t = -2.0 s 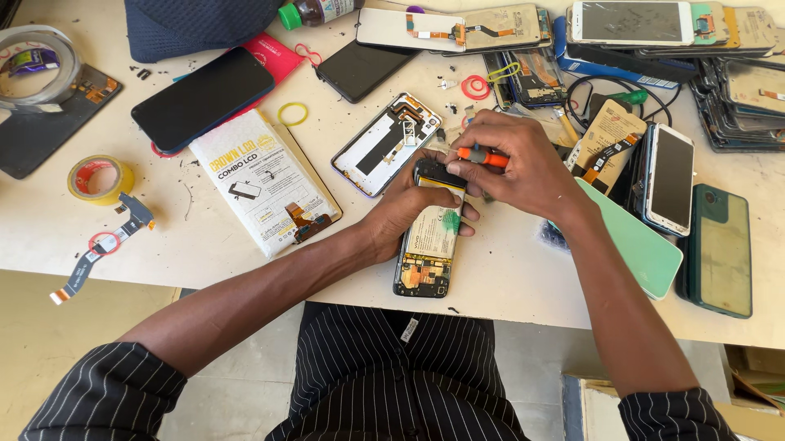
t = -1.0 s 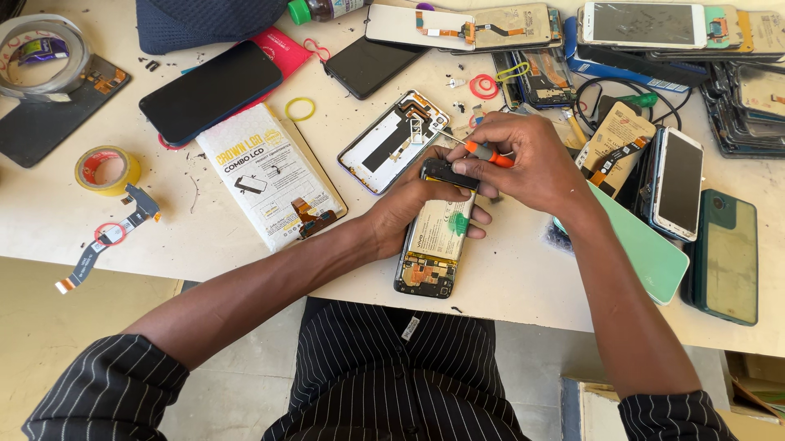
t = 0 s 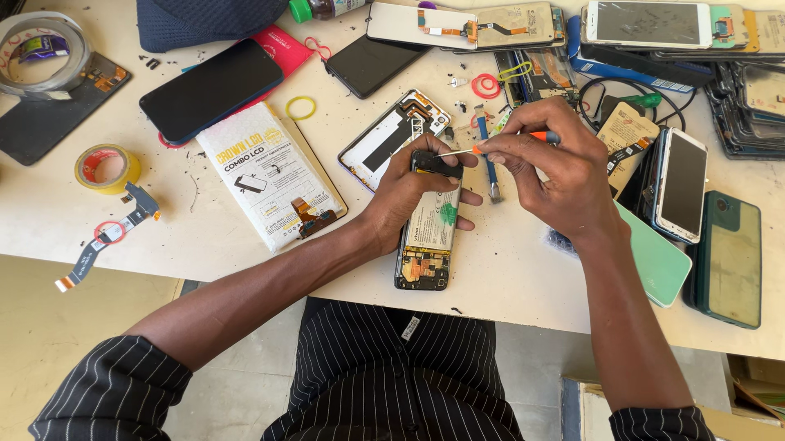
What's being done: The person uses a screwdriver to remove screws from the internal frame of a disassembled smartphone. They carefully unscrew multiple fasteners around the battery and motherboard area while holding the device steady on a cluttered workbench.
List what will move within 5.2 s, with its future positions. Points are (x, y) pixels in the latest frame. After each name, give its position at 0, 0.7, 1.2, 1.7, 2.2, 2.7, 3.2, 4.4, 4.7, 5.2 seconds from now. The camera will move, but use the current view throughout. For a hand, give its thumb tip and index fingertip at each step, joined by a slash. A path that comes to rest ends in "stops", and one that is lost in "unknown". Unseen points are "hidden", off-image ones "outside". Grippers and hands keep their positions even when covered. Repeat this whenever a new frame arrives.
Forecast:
opened smartphone with exposed battery: (429, 222) (430, 224) (430, 223) (432, 226) (431, 225) (431, 231) (438, 242) (436, 239) (435, 237) (435, 233)
orange-handled screwdriver: (495, 146) (488, 147) (489, 145) (491, 149) (490, 147) (495, 148) (468, 101) (407, 94) (419, 96) (431, 96)
left hand: (455, 185)/(451, 160) (452, 167)/(456, 162) (451, 175)/(453, 166) (455, 178)/(456, 168) (455, 179)/(455, 172) (457, 184)/(457, 176) (475, 200)/(486, 186) (473, 209)/(481, 174) (472, 209)/(479, 173) (470, 201)/(479, 167)
right hand: (499, 153)/(483, 142) (489, 163)/(479, 136) (483, 137)/(483, 111) (480, 132)/(480, 98) (483, 149)/(477, 98) (518, 148)/(493, 105) (469, 103)/(462, 90) (408, 111)/(411, 96) (416, 117)/(417, 115) (423, 100)/(429, 96)

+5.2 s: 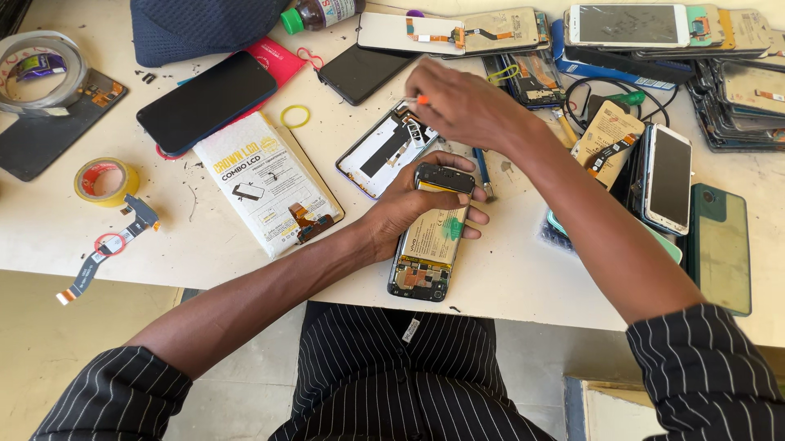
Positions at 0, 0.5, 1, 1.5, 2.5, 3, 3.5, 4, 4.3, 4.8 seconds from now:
orange-handled screwdriver: (424, 100) (479, 149) (489, 155) (485, 159) (488, 151) (498, 138) (501, 145) (497, 147) (496, 147) (482, 139)
left hand: (465, 201)/(473, 168) (463, 194)/(460, 158) (462, 194)/(453, 158) (463, 193)/(450, 159) (460, 193)/(451, 161) (451, 185)/(452, 164) (448, 183)/(447, 163) (448, 184)/(449, 163) (448, 184)/(449, 164) (446, 167)/(444, 166)
right hand: (417, 105)/(423, 101) (455, 158)/(462, 151) (461, 166)/(460, 157) (457, 172)/(462, 157) (458, 170)/(459, 164) (487, 146)/(487, 127) (501, 148)/(490, 144) (502, 148)/(486, 147) (510, 147)/(486, 147) (473, 151)/(462, 117)

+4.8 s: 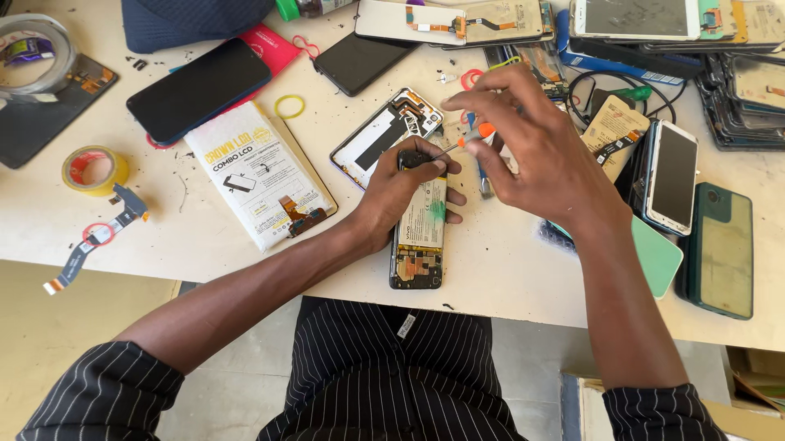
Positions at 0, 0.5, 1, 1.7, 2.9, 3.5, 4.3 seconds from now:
opened smartphone with exposed battery: (420, 220) (421, 219) (422, 220) (422, 225) (428, 240) (430, 242) (430, 233)
orange-handled screwdriver: (480, 134) (487, 145) (491, 139) (492, 147) (434, 105) (381, 112) (466, 143)
left hand: (443, 161)/(441, 160) (444, 166)/(445, 160) (446, 166)/(449, 160) (447, 170)/(450, 165) (465, 205)/(478, 189) (466, 211)/(473, 185) (455, 205)/(454, 156)
right hand: (470, 146)/(459, 110) (479, 138)/(475, 110) (480, 148)/(472, 96) (476, 143)/(471, 109) (425, 127)/(410, 111) (380, 128)/(376, 119) (432, 160)/(440, 150)

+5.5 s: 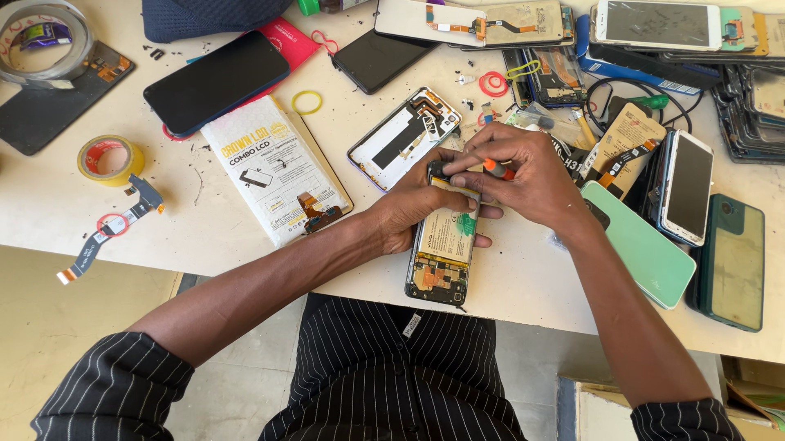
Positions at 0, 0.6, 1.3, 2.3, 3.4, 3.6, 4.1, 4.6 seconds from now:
orange-handled screwdriver: (494, 167) (512, 148) (508, 156) (507, 157) (511, 155) (511, 157) (526, 157) (528, 159)
left hand: (475, 205)/(473, 159) (472, 184)/(462, 156) (472, 184)/(463, 154) (468, 172)/(464, 154) (464, 191)/(464, 161) (453, 175)/(470, 159) (456, 172)/(471, 158) (457, 180)/(471, 156)
right hand: (461, 180)/(448, 161) (508, 153)/(502, 143) (503, 161)/(496, 153) (502, 163)/(496, 153) (506, 161)/(499, 150) (505, 163)/(498, 150) (517, 160)/(514, 147) (517, 163)/(517, 149)

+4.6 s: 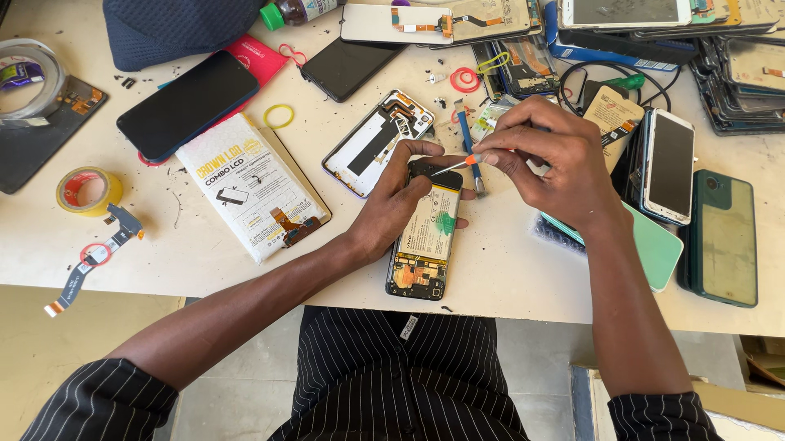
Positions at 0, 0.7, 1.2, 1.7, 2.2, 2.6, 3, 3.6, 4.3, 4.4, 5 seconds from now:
orange-handled screwdriver: (493, 153) (492, 155) (491, 156) (485, 161) (480, 161) (481, 160) (479, 159) (472, 161) stops
left hand: (428, 180)/(441, 155) (426, 180)/(443, 147) (420, 181)/(439, 148) (419, 190)/(437, 145) (418, 188)/(438, 145) (419, 190)/(438, 146) (434, 208)/(442, 135) (436, 194)/(438, 131) stops
right hand: (483, 158)/(480, 144) (483, 160)/(480, 148) (483, 160)/(480, 149) (477, 165)/(473, 152) (475, 166)/(468, 153) (475, 165)/(469, 152) (473, 173)/(464, 162) (468, 171)/(448, 131) (462, 163)/(448, 115) (469, 168)/(443, 114) (456, 164)/(441, 107)

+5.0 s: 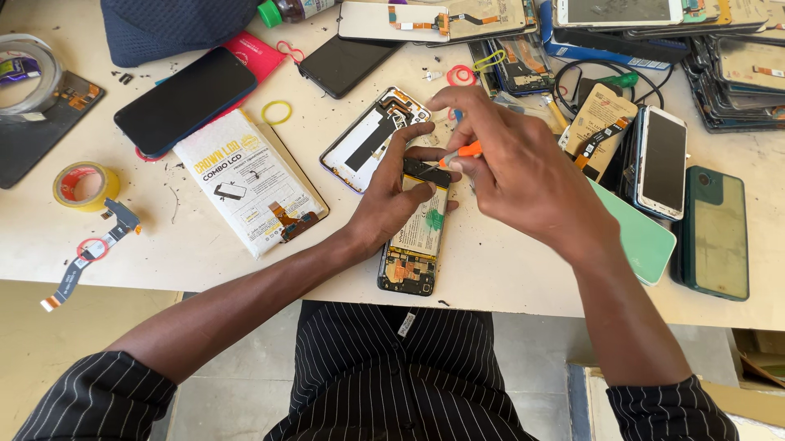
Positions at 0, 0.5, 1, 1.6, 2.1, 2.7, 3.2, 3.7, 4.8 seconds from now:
opened smartphone with exposed battery: (415, 227) (415, 228) (413, 227) (432, 252) (429, 254) (428, 241) (416, 204) stops
orange-handled screwdriver: (464, 153) (464, 155) (459, 152) (450, 107) (384, 131) (396, 119) (466, 123) (473, 145) (494, 142)
left hand: (432, 189)/(432, 126) (429, 192)/(430, 127) (433, 190)/(431, 130) (464, 213)/(491, 197) (462, 220)/(487, 202) (457, 209)/(482, 179) (425, 159)/(431, 129) (423, 154)/(424, 122) (425, 160)/(424, 123)
right hand: (453, 156)/(438, 99) (444, 151)/(441, 103) (462, 151)/(444, 124) (434, 128)/(429, 106) (378, 156)/(377, 147) (389, 138)/(394, 125) (450, 125)/(457, 123) (438, 143)/(442, 137) (443, 151)/(444, 138)

